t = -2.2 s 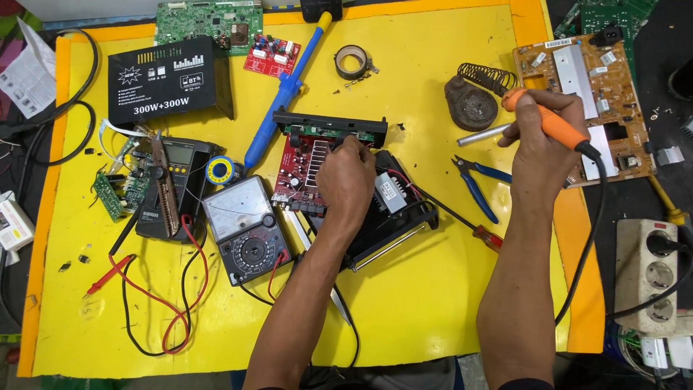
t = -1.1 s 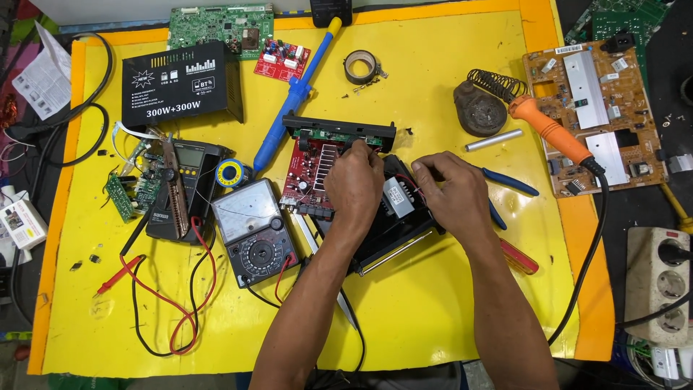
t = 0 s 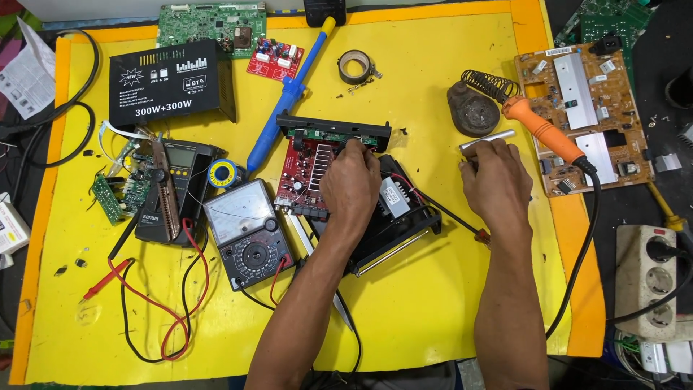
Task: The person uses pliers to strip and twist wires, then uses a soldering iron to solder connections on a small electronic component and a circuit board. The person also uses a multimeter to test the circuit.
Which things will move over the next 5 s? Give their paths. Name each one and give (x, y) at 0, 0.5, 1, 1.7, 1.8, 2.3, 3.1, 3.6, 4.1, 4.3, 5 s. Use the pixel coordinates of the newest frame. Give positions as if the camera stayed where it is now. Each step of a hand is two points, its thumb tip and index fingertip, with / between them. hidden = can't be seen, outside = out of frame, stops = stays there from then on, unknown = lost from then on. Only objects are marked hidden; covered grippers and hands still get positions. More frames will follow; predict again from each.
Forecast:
black amplifier chassis with transformer: (391, 221) (391, 221) (391, 221) (375, 219) (376, 218) (370, 223) (366, 222) (366, 222) (366, 222) (377, 216) (394, 190)
left hand: (370, 159)/(367, 157) (366, 156)/(362, 149) (303, 140)/(312, 136) (319, 146)/(316, 115) (320, 146)/(317, 115) (326, 150)/(312, 129) (311, 146)/(308, 127) (311, 145)/(310, 126) (313, 146)/(306, 120) (322, 150)/(317, 126) (319, 147)/(306, 137)
right hand: (467, 167)/(468, 156) (467, 162)/(467, 158) (468, 148)/(462, 149) (403, 254)/(402, 203) (404, 257)/(400, 216) (422, 240)/(398, 216) (344, 172)/(353, 174) (388, 116)/(390, 115) (408, 257)/(407, 221) (399, 256)/(392, 236) (437, 212)/(423, 195)

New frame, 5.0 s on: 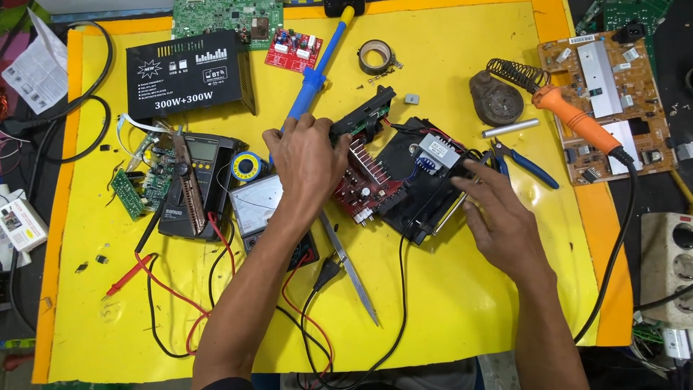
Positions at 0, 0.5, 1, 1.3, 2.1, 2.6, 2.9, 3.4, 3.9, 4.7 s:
left hand: (345, 138)/(330, 128) (355, 140)/(341, 125) (352, 136)/(347, 115) (348, 131)/(343, 110) (353, 135)/(345, 125) (357, 131)/(347, 123) (356, 132)/(348, 124) (350, 133)/(341, 118) (351, 132)/(336, 116) (346, 132)/(335, 122)
right hand: (467, 202)/(454, 185) (442, 206)/(460, 203) (469, 202)/(473, 198) (476, 189)/(487, 176) (412, 212)/(406, 212) (422, 211)/(418, 211) (439, 248)/(426, 261) (460, 194)/(476, 184) (471, 184)/(476, 173) (446, 186)/(444, 177)

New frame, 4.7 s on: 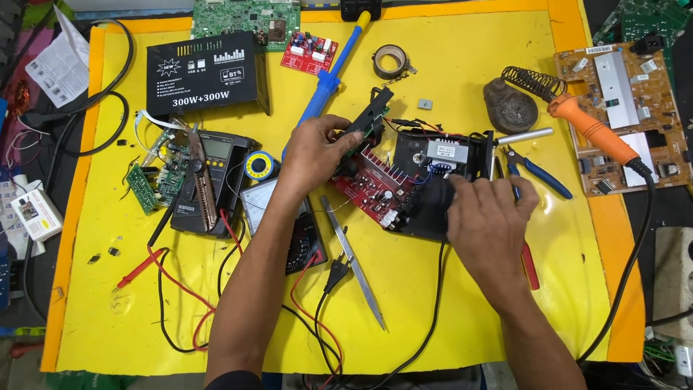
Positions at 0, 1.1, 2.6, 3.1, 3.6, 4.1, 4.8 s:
black amplifier chassis with transformer: (441, 183) (437, 181) (435, 175) (435, 178) (435, 175) (431, 168) (431, 168)
left hand: (359, 135)/(349, 124) (355, 142)/(340, 130) (350, 139)/(338, 132) (350, 157)/(338, 130) (349, 157)/(335, 131) (350, 159)/(336, 133) (348, 203)/(344, 119)
right hand: (458, 192)/(456, 182) (471, 142)/(460, 120) (444, 132)/(462, 103) (479, 132)/(473, 112) (457, 123)/(460, 106) (402, 167)/(401, 163) (393, 183)/(394, 164)

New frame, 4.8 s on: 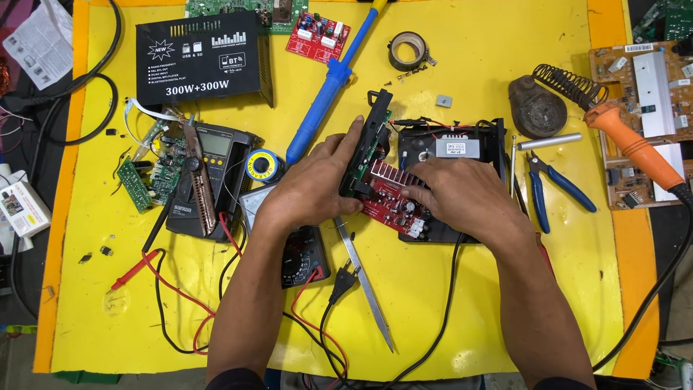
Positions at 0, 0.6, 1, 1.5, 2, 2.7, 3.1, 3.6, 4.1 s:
left hand: (358, 212)/(357, 120) (360, 209)/(359, 123) (360, 208)/(360, 124) (362, 207)/(361, 122) (362, 206)/(361, 122) (361, 206)/(359, 121) (360, 207)/(360, 121) (361, 208)/(361, 120) (379, 203)/(360, 116)

